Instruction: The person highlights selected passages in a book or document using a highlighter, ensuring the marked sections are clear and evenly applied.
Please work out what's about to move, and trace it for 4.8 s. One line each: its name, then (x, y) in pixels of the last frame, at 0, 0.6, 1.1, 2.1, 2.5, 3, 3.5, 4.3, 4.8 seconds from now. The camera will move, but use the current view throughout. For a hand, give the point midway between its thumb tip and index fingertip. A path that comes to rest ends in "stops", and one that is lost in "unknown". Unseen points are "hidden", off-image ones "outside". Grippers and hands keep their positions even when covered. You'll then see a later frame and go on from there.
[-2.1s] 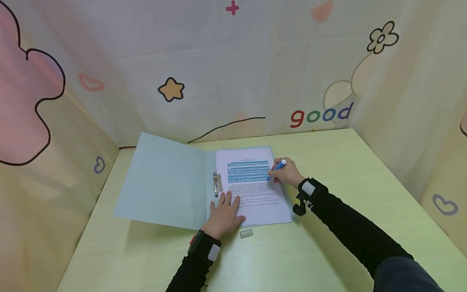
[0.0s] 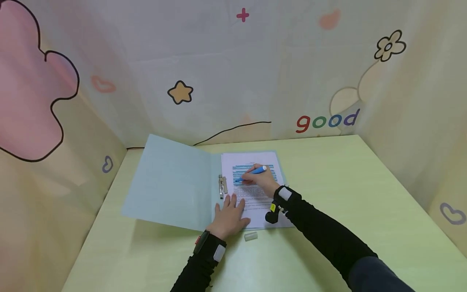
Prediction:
blue highlighter: (253, 173) (251, 175) (247, 176) (247, 175) (249, 175) (251, 173) (284, 160) (304, 154) (299, 157)
white printed sheet of paper: (256, 188) (256, 188) (256, 188) (256, 188) (256, 188) (256, 188) (256, 188) (223, 172) (216, 178)
right hand: (247, 173) (244, 176) (243, 178) (243, 179) (245, 179) (247, 173) (275, 159) (295, 151) (291, 154)

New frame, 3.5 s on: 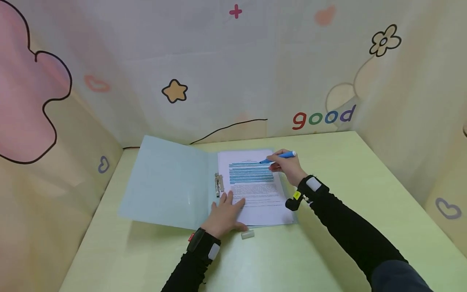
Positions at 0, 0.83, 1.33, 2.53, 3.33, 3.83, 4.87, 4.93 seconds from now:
blue highlighter: (279, 157) (299, 152) (295, 155) (250, 169) (245, 172) stops
white printed sheet of paper: (253, 187) (219, 171) (211, 177) (195, 186) stops
left hand: (250, 209) (214, 208) (235, 221) (244, 202) (244, 203) unknown
right hand: (270, 157) (290, 148) (286, 152) (244, 168) (240, 172) stops

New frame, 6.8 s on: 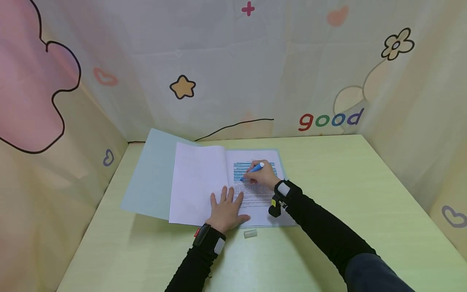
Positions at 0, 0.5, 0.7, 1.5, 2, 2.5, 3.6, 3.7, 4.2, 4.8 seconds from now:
blue highlighter: (253, 171) (256, 171) (256, 171) (257, 171) (259, 171) (259, 171) (262, 171) stops
right hand: (249, 173) (251, 173) (251, 173) (252, 173) (253, 174) (254, 173) (257, 173) stops

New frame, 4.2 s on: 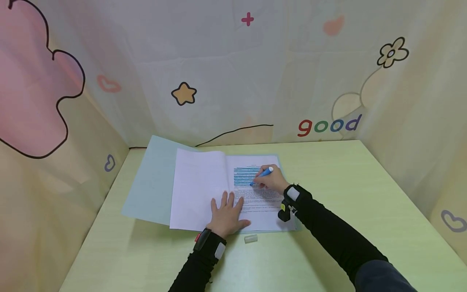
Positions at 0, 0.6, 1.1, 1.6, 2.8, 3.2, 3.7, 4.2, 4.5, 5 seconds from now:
blue highlighter: (263, 175) (264, 175) (266, 174) (267, 175) (269, 175) (270, 174) stops
right hand: (257, 178) (259, 178) (260, 178) (261, 178) (263, 177) (264, 178) stops

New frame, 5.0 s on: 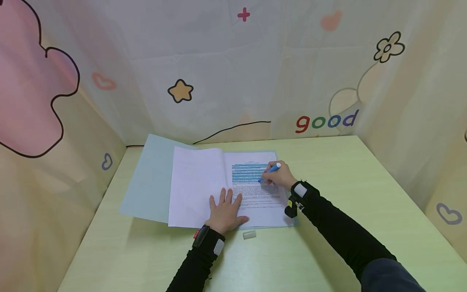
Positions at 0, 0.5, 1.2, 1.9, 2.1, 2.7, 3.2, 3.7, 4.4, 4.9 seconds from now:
blue highlighter: (271, 170) (273, 171) (274, 171) (276, 171) (277, 171) (278, 170) (279, 171) (280, 171) stops
right hand: (265, 174) (267, 174) (268, 174) (270, 174) (270, 174) (272, 174) (272, 174) (274, 174) stops

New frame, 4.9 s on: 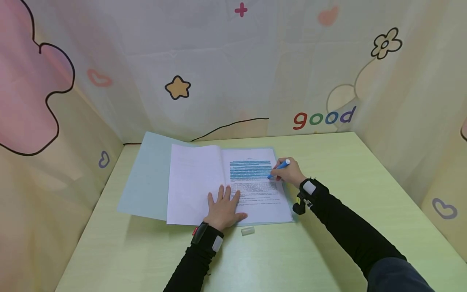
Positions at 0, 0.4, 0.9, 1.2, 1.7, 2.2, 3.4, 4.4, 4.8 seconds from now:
blue highlighter: (281, 167) (282, 167) (283, 167) (285, 168) (284, 163) (249, 170) stops
right hand: (274, 170) (276, 171) (277, 170) (278, 171) (274, 162) (243, 170) stops

